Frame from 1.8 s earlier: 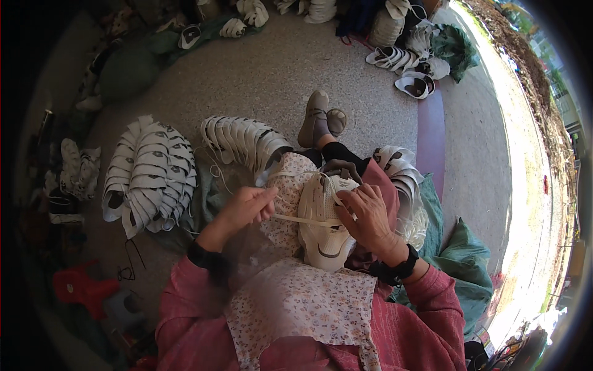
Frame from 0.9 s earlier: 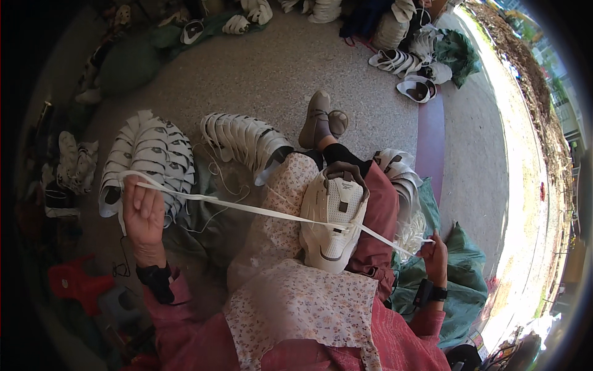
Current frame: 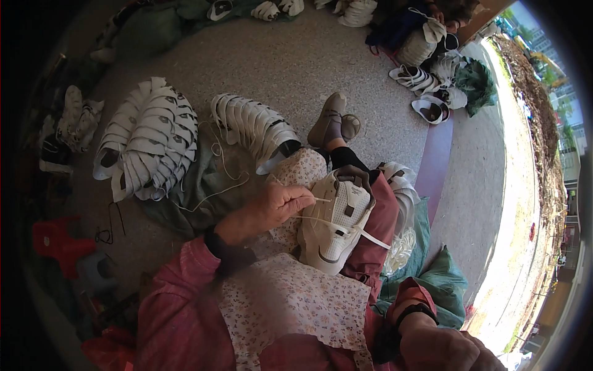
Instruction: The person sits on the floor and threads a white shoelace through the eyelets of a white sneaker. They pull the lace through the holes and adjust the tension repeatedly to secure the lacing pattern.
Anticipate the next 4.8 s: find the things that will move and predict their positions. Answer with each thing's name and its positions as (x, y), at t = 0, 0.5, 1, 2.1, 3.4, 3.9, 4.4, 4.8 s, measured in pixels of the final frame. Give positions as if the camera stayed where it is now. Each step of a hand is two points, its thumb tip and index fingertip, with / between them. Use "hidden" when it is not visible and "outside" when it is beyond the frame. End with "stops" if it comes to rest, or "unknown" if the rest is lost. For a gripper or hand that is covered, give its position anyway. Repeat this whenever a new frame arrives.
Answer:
white sneaker: (335, 221) (335, 221) (336, 221) (332, 230) (348, 227) (348, 221) stops
white shoelace: (332, 224) (335, 228) (328, 225) (322, 228) (363, 218) (361, 216) (338, 221) (351, 222)
left hand: (312, 201)/(313, 199) (317, 217)/(315, 216) (323, 218)/(314, 216) (323, 224)/(320, 211) (340, 236)/(347, 223) (353, 281)/(342, 268) (219, 171)/(225, 183) (333, 221)/(339, 210)
right hand: outside/(373, 368) (352, 254)/(353, 247) (334, 229)/(337, 223) (333, 222)/(331, 216) (492, 207)/(485, 197) (490, 237)/(492, 222) (459, 238)/(458, 232) (381, 220)/(376, 222)

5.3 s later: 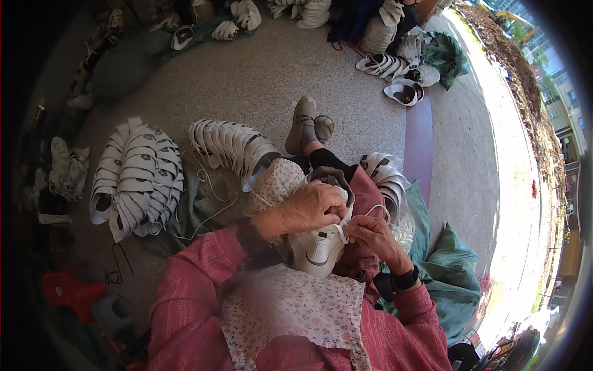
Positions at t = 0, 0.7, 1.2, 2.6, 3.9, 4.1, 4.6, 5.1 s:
white shoelace: (341, 229) (340, 230) (316, 210) (324, 232) (318, 229) (319, 228) (322, 220) (317, 220)
left hand: (338, 221)/(337, 214) (336, 217)/(336, 214) (186, 121)/(182, 110) (341, 205)/(323, 201) (288, 252)/(280, 238) (293, 272)/(293, 263) (126, 150)/(135, 142) (118, 174)/(127, 163)
right hand: (350, 226)/(347, 233) (350, 223)/(346, 214) (355, 217)/(346, 209) (349, 230)/(341, 223) (336, 202)/(336, 194) (337, 206)/(335, 200) (393, 203)/(398, 194) (403, 215)/(405, 209)

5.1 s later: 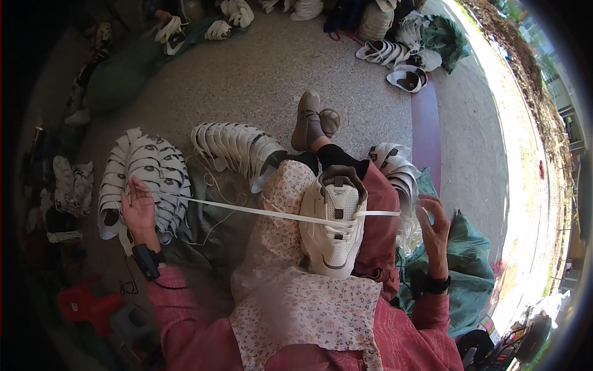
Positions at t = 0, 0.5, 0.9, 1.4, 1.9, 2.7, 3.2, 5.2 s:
white shoelace: (332, 222) (319, 222) (324, 223) (334, 194) (331, 210) (336, 216) (331, 225) (356, 216)
left hand: (123, 189)/(131, 176) (264, 199)/(272, 192) (313, 228)/(338, 204) (320, 216)/(331, 208) (323, 221)/(325, 213) (325, 231)/(324, 224) (320, 223)/(332, 209) (323, 226)/(338, 214)
right hand: (418, 210)/(420, 204) (349, 227)/(349, 218) (335, 233)/(336, 222) (337, 232)/(335, 226) (343, 238)/(342, 235) (351, 223)/(351, 217) (352, 222)/(353, 218) (349, 244)/(348, 240)

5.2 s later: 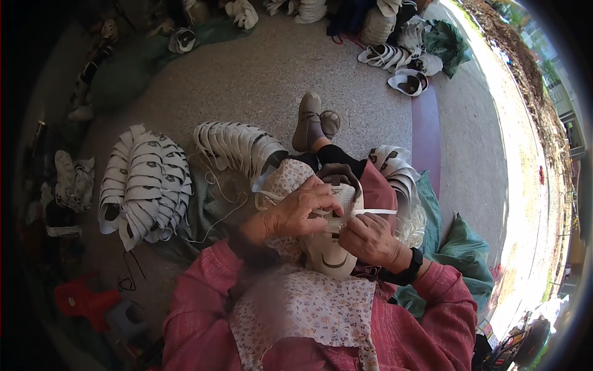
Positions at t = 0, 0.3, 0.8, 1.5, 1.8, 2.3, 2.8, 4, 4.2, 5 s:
white shoelace: (354, 213) (339, 225) (344, 224) (347, 223) (353, 217) (344, 222) (338, 195) (306, 214) (300, 212) (308, 213)
left hand: (321, 223)/(337, 212) (334, 227)/(332, 220) (334, 231)/(332, 224) (341, 230)/(337, 221) (341, 227)/(337, 220) (346, 223)/(342, 218) (334, 200)/(338, 198) (212, 162)/(220, 161) (153, 157)/(156, 152) (261, 181)/(266, 183)
right hand: (347, 241)/(346, 237) (356, 226)/(352, 215) (366, 227)/(352, 218) (360, 224)/(364, 223) (366, 218)/(371, 210) (351, 190)/(346, 180) (352, 192)/(357, 190) (343, 220)/(343, 214) (343, 218)/(344, 214) (339, 215)/(335, 215)

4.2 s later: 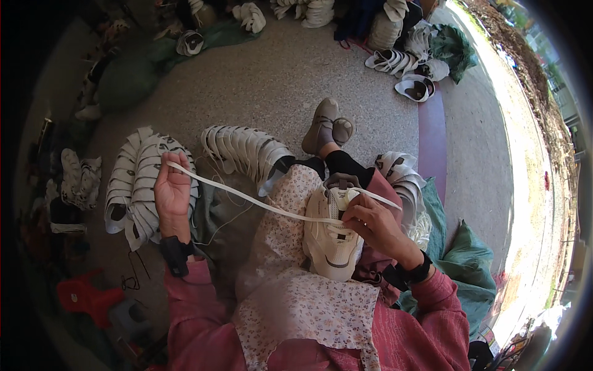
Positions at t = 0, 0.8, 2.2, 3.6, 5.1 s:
white shoelace: (306, 219) (313, 220) (331, 207) (350, 197) (340, 213)
left hand: (161, 160)/(164, 156) (268, 187)/(273, 189) (326, 222)/(323, 216) (328, 238)/(328, 222) (330, 199)/(335, 178)
right hand: (348, 226)/(349, 221) (344, 223)/(340, 222) (333, 229)/(331, 223) (376, 184)/(377, 179) (346, 230)/(348, 216)

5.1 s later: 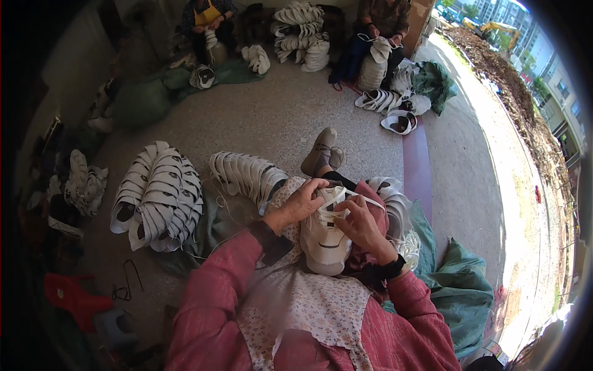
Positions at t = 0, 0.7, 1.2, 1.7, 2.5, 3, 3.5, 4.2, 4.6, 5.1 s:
white shoelace: (332, 209) (345, 218) (340, 210) (342, 205) (334, 211) (337, 203) (333, 205) (330, 208) (331, 210) (335, 214)
left hand: (323, 199)/(328, 184) (330, 211)/(340, 198) (325, 219)/(328, 210) (333, 230)/(328, 226) (329, 231)/(332, 188) (330, 229)/(330, 197) (325, 225)/(321, 206) (302, 205)/(302, 217) (154, 189)/(158, 193) (172, 171)/(181, 165)
right hand: (337, 220)/(338, 209) (339, 237)/(352, 217) (350, 232)/(352, 213) (338, 234)/(344, 217) (342, 211)/(342, 201) (347, 190)/(347, 180) (339, 213)/(346, 206) (388, 199)/(383, 213) (467, 237)/(461, 234) (460, 243)/(457, 237)

